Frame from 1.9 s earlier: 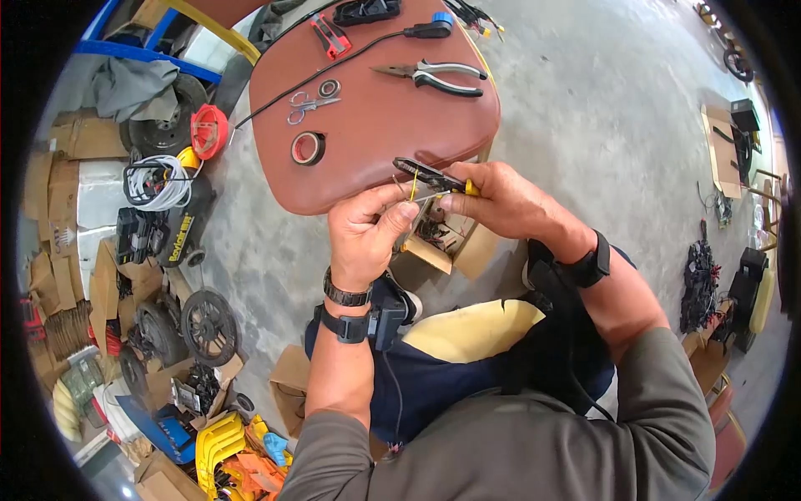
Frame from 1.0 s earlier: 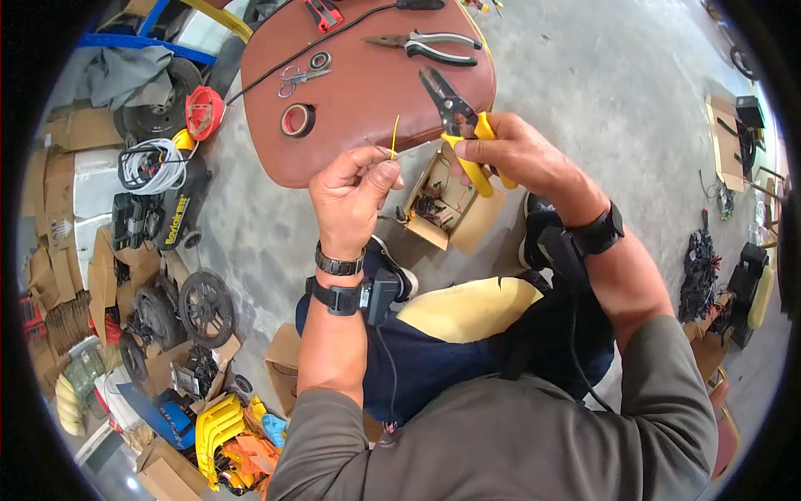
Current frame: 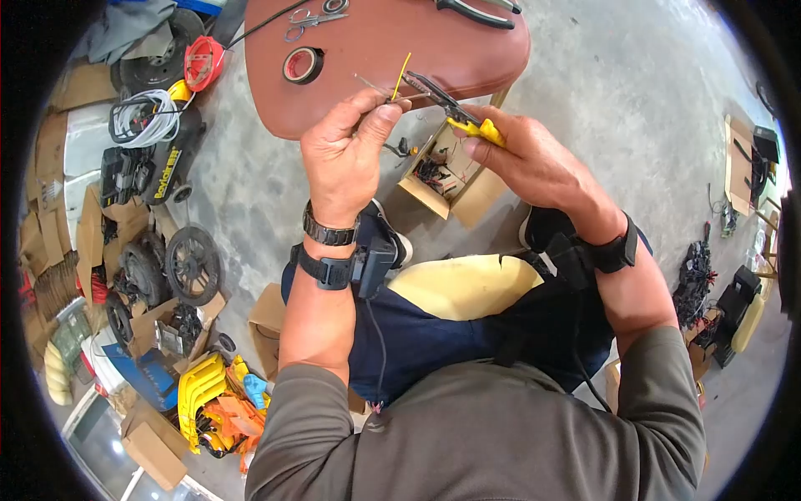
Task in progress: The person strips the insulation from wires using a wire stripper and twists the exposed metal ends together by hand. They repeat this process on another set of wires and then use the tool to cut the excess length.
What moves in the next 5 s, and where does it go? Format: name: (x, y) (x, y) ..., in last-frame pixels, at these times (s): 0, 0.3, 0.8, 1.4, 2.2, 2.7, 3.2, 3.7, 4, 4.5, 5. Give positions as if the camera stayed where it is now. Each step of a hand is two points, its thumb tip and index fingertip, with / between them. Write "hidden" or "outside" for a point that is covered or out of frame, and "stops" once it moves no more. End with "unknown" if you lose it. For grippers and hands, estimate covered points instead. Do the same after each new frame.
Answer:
yellow-handled wire stripper: (461, 116) (476, 110) (473, 125) (468, 149) (462, 162) (458, 168) (458, 169) (455, 169) (455, 169) (457, 169) (462, 173)
short black cable with exposed wires: (390, 103) (401, 110) (401, 137) (401, 169) (411, 177) (411, 183) (419, 189) (422, 192) (423, 191) (424, 186) (420, 170)
left hand: (392, 108)/(391, 89) (404, 116)/(406, 97) (421, 144)/(416, 115) (412, 175)/(408, 150) (425, 179)/(421, 155) (423, 180)/(415, 149) (419, 182)/(410, 137) (417, 181)/(413, 136) (418, 181)/(412, 136) (419, 179)/(410, 136) (421, 178)/(409, 129)
right hand: (466, 146)/(462, 125) (491, 130)/(479, 84) (503, 122)/(476, 81) (496, 143)/(468, 101) (489, 155)/(461, 112) (482, 165)/(455, 123) (483, 165)/(454, 123) (482, 168)/(452, 125) (481, 167)/(451, 126) (482, 168)/(454, 128) (481, 187)/(454, 142)

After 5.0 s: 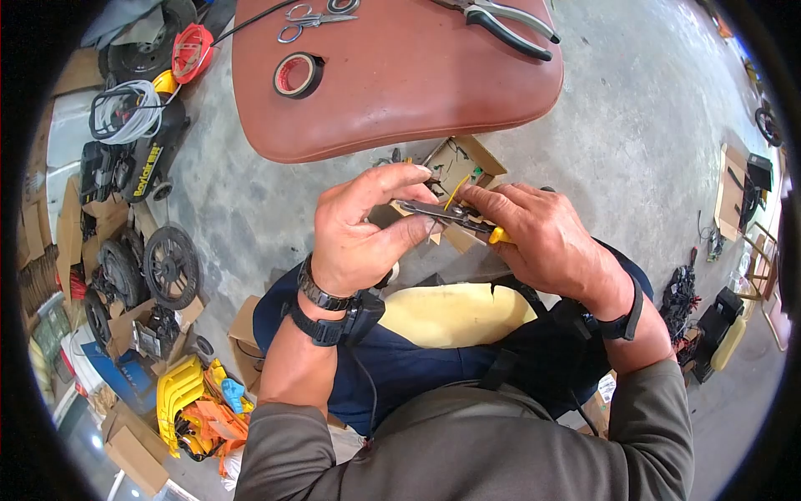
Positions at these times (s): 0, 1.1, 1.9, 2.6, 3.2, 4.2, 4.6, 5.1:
yellow-handled wire stripper: (476, 223) (479, 189) (479, 192) (483, 185) (488, 189) (484, 199) stops
short black cable with exposed wires: (433, 223) (429, 175) (424, 186) (421, 204) (435, 183) (432, 188) (432, 190) (424, 192)
left hand: (433, 229)/(425, 173) (449, 187)/(436, 172) (457, 190)/(428, 193) (463, 195)/(444, 194) (445, 191)/(442, 180) (457, 197)/(444, 188) (462, 195)/(439, 193) (459, 193)/(432, 196)
right hand: (493, 238)/(471, 188) (480, 215)/(477, 184) (481, 218)/(475, 184) (473, 222)/(469, 191) (486, 217)/(474, 177) (473, 227)/(471, 194) stops

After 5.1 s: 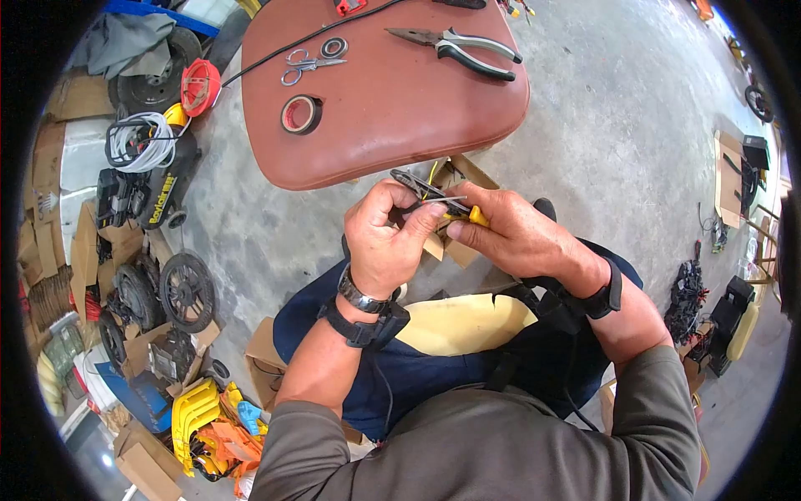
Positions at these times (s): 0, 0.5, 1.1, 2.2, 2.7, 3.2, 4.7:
left hand: (440, 206)/(417, 210) (438, 206)/(411, 212) (439, 211)/(422, 208) (444, 212)/(427, 212) (446, 209)/(419, 215) (446, 208)/(419, 217) (442, 205)/(402, 226)

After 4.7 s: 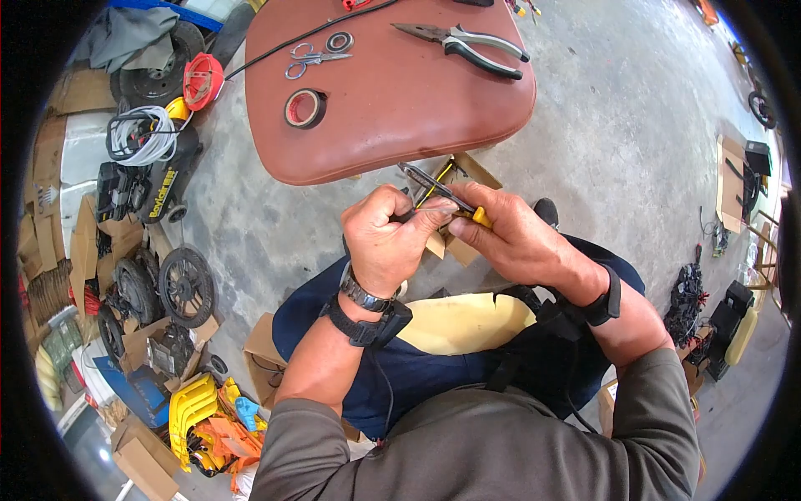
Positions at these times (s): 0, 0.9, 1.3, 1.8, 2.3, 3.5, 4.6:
yellow-handled wire stripper: (466, 207) (466, 200) (482, 170) (482, 222) (489, 212) (443, 120) (401, 82)
short black cable with exposed wires: (407, 215) (403, 212) (394, 217) (411, 216) (411, 213) (354, 139) (401, 111)
left hand: (447, 203)/(406, 224) (446, 196)/(398, 224) (438, 192)/(400, 219) (443, 214)/(445, 196) (442, 212)/(439, 207) (361, 146)/(356, 138) (406, 124)/(406, 116)
right hand: (452, 228)/(446, 197) (454, 218)/(446, 188) (474, 197)/(465, 161) (488, 234)/(471, 210) (510, 223)/(484, 201) (440, 156)/(438, 118) (423, 63)/(413, 49)

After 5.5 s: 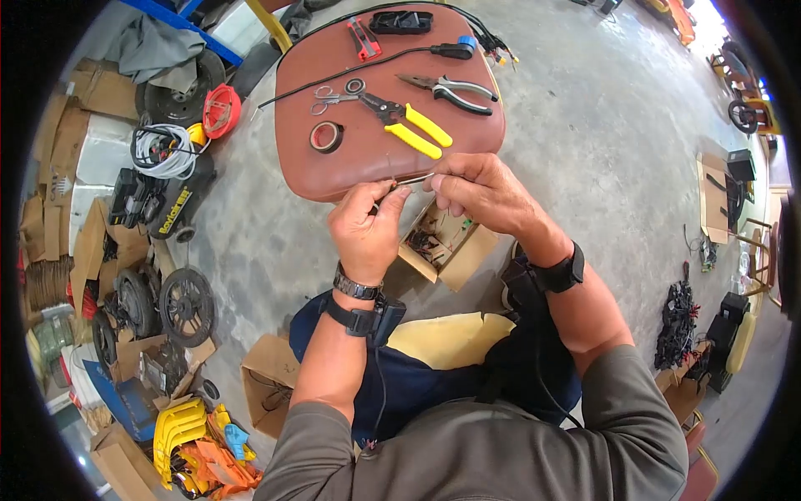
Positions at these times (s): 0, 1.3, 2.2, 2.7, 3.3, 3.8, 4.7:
short black cable with exposed wires: (393, 185) (400, 182) (376, 168) (371, 168) (402, 181) (404, 187) (398, 183)
left hand: (402, 189)/(393, 185) (406, 190)/(396, 184) (380, 174)/(385, 170) (368, 170)/(376, 162) (398, 190)/(401, 179) (405, 194)/(406, 182) (396, 188)/(395, 181)
right hand: (438, 184)/(430, 194) (430, 165)/(428, 176) (434, 159)/(420, 125) (420, 154)/(417, 145) (427, 161)/(423, 171) (431, 168)/(428, 173) (433, 166)/(428, 167)

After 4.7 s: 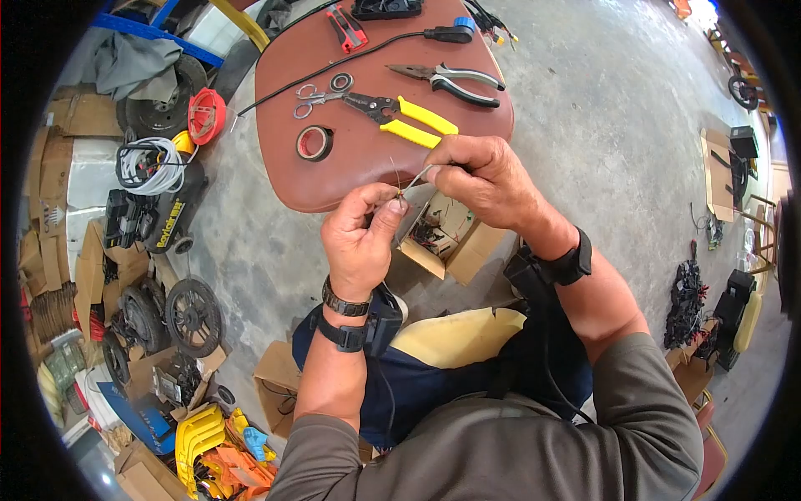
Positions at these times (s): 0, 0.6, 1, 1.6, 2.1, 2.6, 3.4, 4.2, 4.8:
short black cable with exposed wires: (399, 197) (401, 195) (411, 209) (382, 184) (390, 189) (403, 198) (406, 202) (398, 197) (391, 198)
left hand: (398, 202)/(395, 193) (395, 200)/(398, 195) (408, 216)/(407, 210) (381, 191)/(378, 182) (388, 195)/(385, 186) (399, 204)/(399, 197) (406, 211)/(398, 201) (400, 206)/(390, 196) (392, 201)/(389, 195)
right hand: (438, 176)/(432, 177) (433, 179)/(420, 177) (445, 193)/(432, 197) (440, 175)/(432, 172) (423, 182)/(418, 181) (424, 175)/(423, 177) (437, 179)/(431, 180) (431, 176)/(431, 183) (429, 185)/(428, 191)

